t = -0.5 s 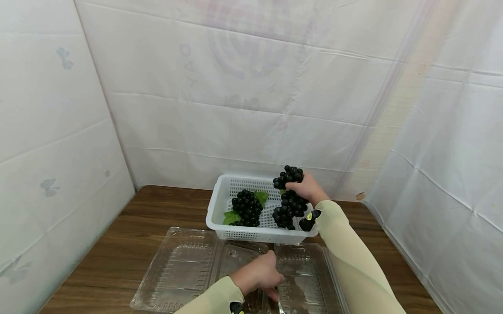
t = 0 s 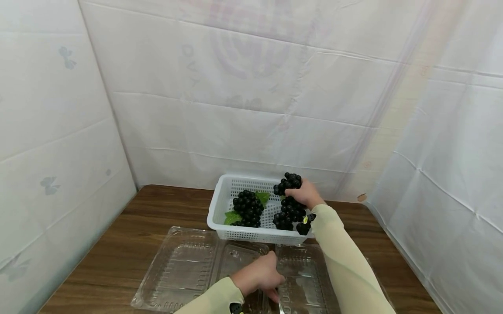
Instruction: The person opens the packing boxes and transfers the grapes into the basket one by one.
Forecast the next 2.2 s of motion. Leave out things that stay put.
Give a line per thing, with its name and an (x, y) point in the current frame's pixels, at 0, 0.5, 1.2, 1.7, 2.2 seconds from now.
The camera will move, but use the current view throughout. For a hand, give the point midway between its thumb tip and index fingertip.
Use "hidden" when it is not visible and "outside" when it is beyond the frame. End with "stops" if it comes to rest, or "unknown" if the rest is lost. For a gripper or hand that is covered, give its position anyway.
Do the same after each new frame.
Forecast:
bunch of black grapes: (288, 183) (283, 187) (279, 196) (279, 202) (279, 204)
right hand: (288, 184) (283, 189) (280, 200) (280, 202) (280, 204)

